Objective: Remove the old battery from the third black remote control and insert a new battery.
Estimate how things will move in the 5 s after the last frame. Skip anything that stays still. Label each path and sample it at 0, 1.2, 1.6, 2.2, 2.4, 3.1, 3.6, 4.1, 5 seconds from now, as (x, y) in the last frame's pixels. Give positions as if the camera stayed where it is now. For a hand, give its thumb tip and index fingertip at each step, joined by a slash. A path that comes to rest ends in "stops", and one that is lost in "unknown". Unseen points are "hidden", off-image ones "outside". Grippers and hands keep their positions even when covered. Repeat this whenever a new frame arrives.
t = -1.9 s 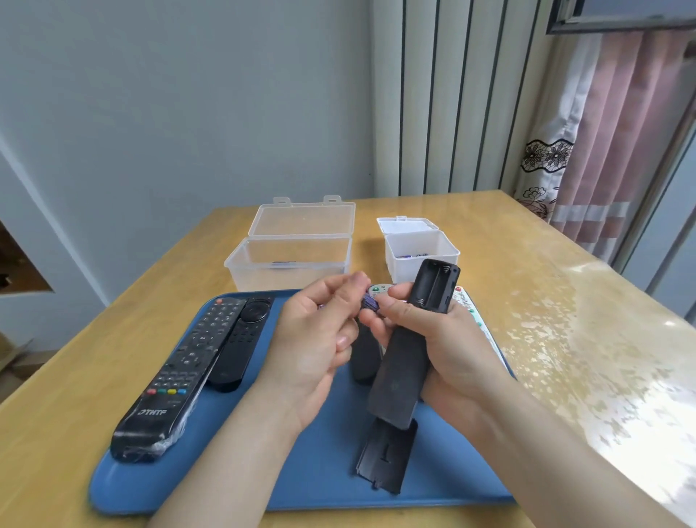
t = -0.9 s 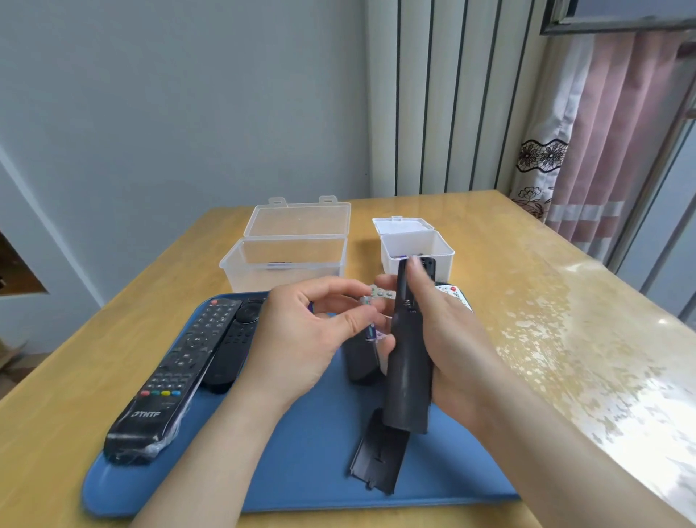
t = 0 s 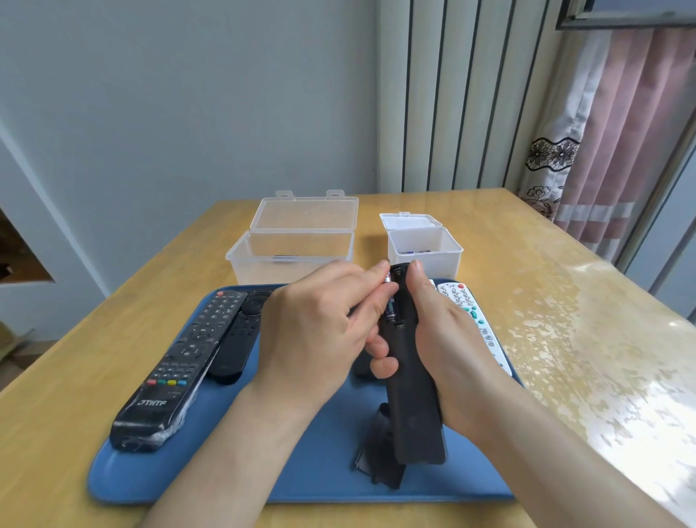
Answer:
flat black remote: (411, 361) (402, 366) (431, 343) (411, 354) (423, 345) (419, 356) (415, 356) (400, 371) (456, 357)
short black battery cover: (377, 452) (377, 452) (377, 452) (377, 452) (377, 452) (377, 452) (377, 452) (377, 452) (396, 456)
purple battery: (390, 302) (365, 296) (405, 268) (392, 288) (409, 277) (393, 299) (387, 291) (361, 299) (402, 303)
purple battery: hidden (319, 295) (342, 290) (359, 304) (369, 277) (410, 300) (401, 286) (373, 296) (415, 300)
left hand: (391, 279)/(397, 274) (368, 282)/(372, 273) (335, 274)/(346, 253) (366, 266)/(386, 263) (381, 296)/(381, 248) (425, 318)/(431, 285) (414, 308)/(400, 278) (381, 316)/(385, 280) (425, 447)/(378, 407)
right hand: (405, 258)/(364, 320) (357, 304)/(339, 313) (390, 282)/(375, 284) (354, 304)/(354, 290) (370, 291)/(373, 278) (424, 246)/(366, 302) (414, 244)/(363, 310) (378, 270)/(339, 328) (403, 313)/(393, 318)

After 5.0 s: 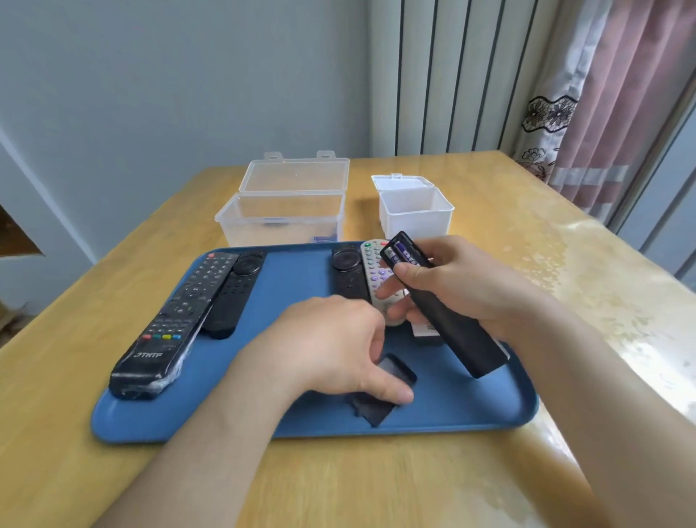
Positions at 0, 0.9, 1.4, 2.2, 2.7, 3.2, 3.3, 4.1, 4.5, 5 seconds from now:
flat black remote: (444, 307) (427, 291) (414, 325) (389, 287) (387, 286) (378, 283) (374, 279) (327, 216) (318, 222) (319, 287)
short black battery cover: (383, 390) (371, 249) (354, 260) (327, 257) (335, 246) (337, 244) (336, 240) (284, 193) hidden hidden
purple battery: (391, 257) (413, 228) (381, 292) hidden hidden hidden hidden hidden hidden hidden
purple battery: (405, 254) (429, 228) (390, 283) hidden hidden hidden hidden hidden hidden hidden
left hand: (412, 388)/(368, 354) (350, 254)/(365, 235) (361, 257)/(378, 248) (334, 250)/(334, 230) (341, 231)/(336, 211) (347, 238)/(330, 215) (344, 233)/(330, 219) (308, 207)/(284, 176) (307, 227)/(308, 199) (336, 298)/(329, 275)
right hand: (393, 266)/(383, 272) (381, 241)/(380, 230) (403, 196)/(329, 268) (382, 287)/(377, 280) (380, 281)/(379, 278) (370, 273)/(357, 268) (363, 271)/(352, 261) (389, 234)/(377, 230) (371, 286)/(353, 235) (339, 326)/(334, 288)

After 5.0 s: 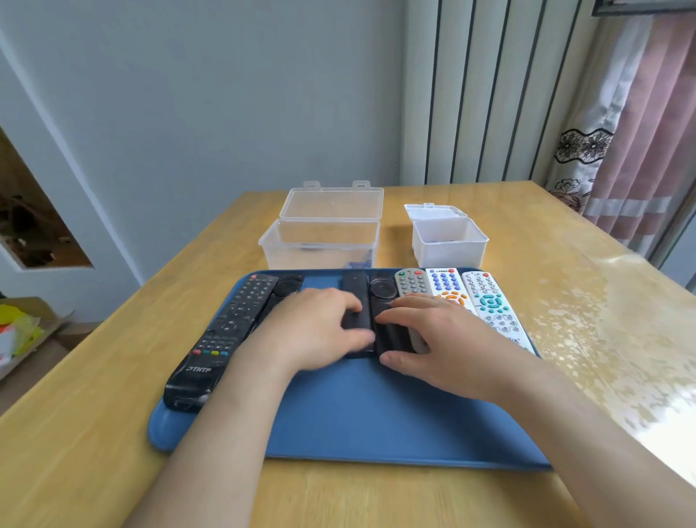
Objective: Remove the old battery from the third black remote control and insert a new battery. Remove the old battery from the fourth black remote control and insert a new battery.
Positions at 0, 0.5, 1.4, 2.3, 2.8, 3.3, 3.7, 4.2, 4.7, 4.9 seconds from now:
rounded black remote: (281, 296) (281, 296) (281, 296) (281, 296) (281, 296) (281, 296) (281, 296) (288, 290) (296, 284) (316, 277)
purple battery: hidden hidden hidden (312, 243) (324, 245) (327, 216) (353, 218) (399, 259) (390, 264) (385, 291)
purple battery: hidden hidden hidden hidden hidden (322, 225) (342, 227) (395, 256) (384, 265) (382, 291)
left hand: (373, 325)/(365, 301) (372, 318)/(381, 296) (360, 232)/(356, 254) (298, 233)/(308, 236) (321, 244)/(312, 244) (329, 214)/(326, 211) (347, 208)/(348, 201) (308, 313)/(293, 290) (283, 299)/(297, 275) (315, 272)/(306, 241)
right hand: (376, 352)/(370, 314) (364, 350)/(368, 307) (367, 228)/(359, 245) (357, 238)/(353, 249) (364, 236)/(355, 248) (354, 234)/(355, 244) (337, 202)/(318, 213) (393, 237)/(382, 236) (372, 243)/(373, 260) (357, 269)/(338, 274)

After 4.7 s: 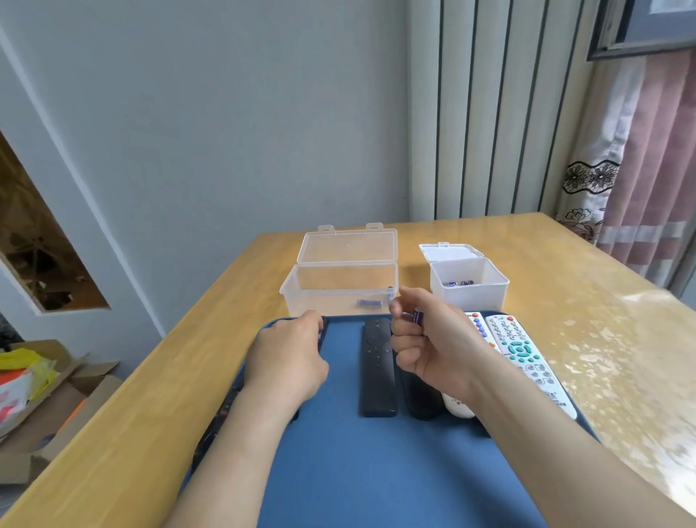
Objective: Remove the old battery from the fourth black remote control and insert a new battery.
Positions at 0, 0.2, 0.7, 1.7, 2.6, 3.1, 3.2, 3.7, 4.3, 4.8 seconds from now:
rounded black remote: (320, 337) (343, 334) (405, 292) (435, 314) (418, 290) (475, 336) (500, 323) (505, 328) (483, 299) (463, 315)
long curved black battery cover: hidden (340, 359) (416, 331) (453, 355) (464, 356) (470, 357) (469, 343) (463, 464) stops
purple battery: hidden hidden hidden hidden hidden hidden (469, 345) (473, 362) (455, 330) (456, 361)
purple battery: hidden hidden hidden hidden hidden hidden (479, 350) (484, 367) (470, 337) (470, 363)
purple battery: (414, 317) (411, 344) hidden hidden (488, 347) hidden hidden hidden hidden hidden
purple battery: (409, 318) (408, 344) hidden hidden (484, 339) hidden hidden hidden hidden hidden
left hand: (306, 352)/(319, 327) (340, 327)/(329, 294) (408, 296)/(424, 315) (482, 386)/(424, 276) (401, 316)/(404, 277) (459, 394)/(471, 333) (447, 355)/(456, 320) (424, 395)/(443, 405) (465, 356)/(463, 316) (461, 375)/(462, 339)
right hand: (394, 295)/(398, 314) (382, 322)/(362, 328) (411, 303)/(396, 332) (431, 322)/(419, 324) (467, 306)/(436, 308) (486, 282)/(474, 318) (506, 277)/(498, 313) (503, 280)/(504, 311) (475, 273)/(443, 314) (470, 281)/(440, 329)

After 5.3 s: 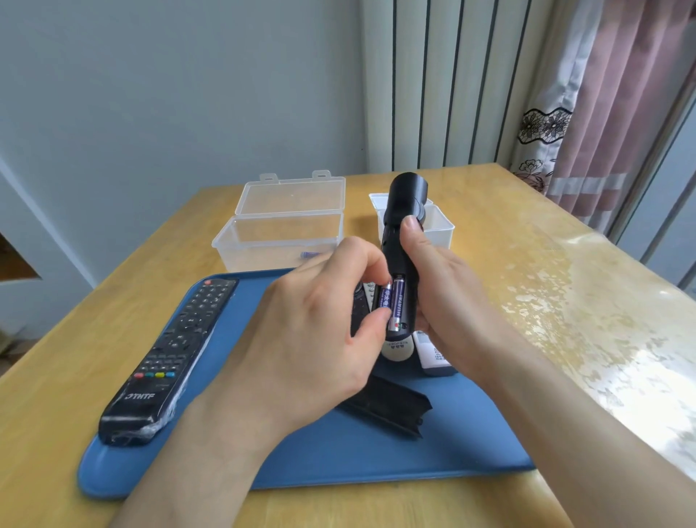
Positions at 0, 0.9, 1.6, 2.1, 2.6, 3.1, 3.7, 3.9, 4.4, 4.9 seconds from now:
rounded black remote: (401, 256) (388, 266) (391, 271) (398, 266) (383, 277) (376, 294) (386, 303) (390, 322) (392, 327) (394, 335)
purple battery: (384, 298) (339, 266) hidden hidden hidden hidden hidden hidden hidden hidden
purple battery: (397, 304) (387, 305) (398, 315) (405, 307) (391, 317) (399, 325) (371, 230) (362, 249) (364, 262) (360, 267)
left hand: (390, 312)/(386, 278) (330, 256)/(315, 210) (398, 337)/(400, 298) (400, 316)/(390, 305) (393, 338)/(399, 303) (400, 340)/(396, 278) (373, 253)/(359, 289) (371, 276)/(348, 256) (371, 279)/(354, 255) (372, 281)/(349, 250)
right hand: (399, 215)/(368, 277) (385, 225)/(349, 278) (375, 228)/(350, 284) (389, 230)/(377, 283) (367, 237)/(348, 297) (364, 229)/(351, 300) (358, 232)/(364, 286) (364, 244)/(384, 304) (368, 241)/(406, 294) (366, 250)/(409, 301)

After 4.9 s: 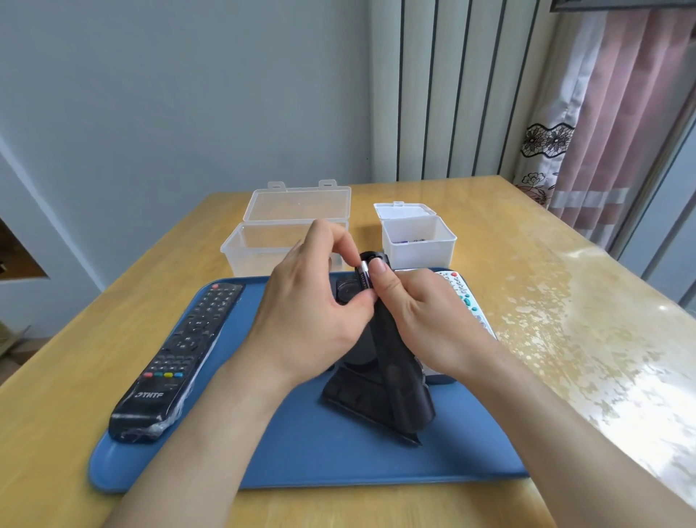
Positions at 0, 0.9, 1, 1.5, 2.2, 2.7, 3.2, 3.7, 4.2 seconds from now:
rounded black remote: (396, 342) (423, 311) (438, 309) (448, 276) (423, 285) (443, 286) (417, 312) (410, 319) (410, 321)
purple battery: (364, 275) (364, 216) (371, 208) hidden hidden hidden hidden hidden hidden
purple battery: hidden hidden hidden hidden hidden (369, 265) (326, 265) (334, 266) (342, 267)
left hand: (375, 289)/(354, 259) (361, 218)/(380, 215) (368, 206)/(387, 203) (388, 229)/(423, 216) (416, 312)/(428, 299) (374, 250)/(388, 247) (362, 239)/(362, 245) (386, 254)/(387, 240) (383, 249)/(382, 238)
right hand: (370, 259)/(411, 310) (419, 231)/(406, 283) (439, 232)/(420, 273) (480, 220)/(447, 244) (446, 227)/(408, 245) (463, 216)/(413, 239) (405, 236)/(375, 272) (398, 228)/(367, 284) (393, 242)/(365, 278)

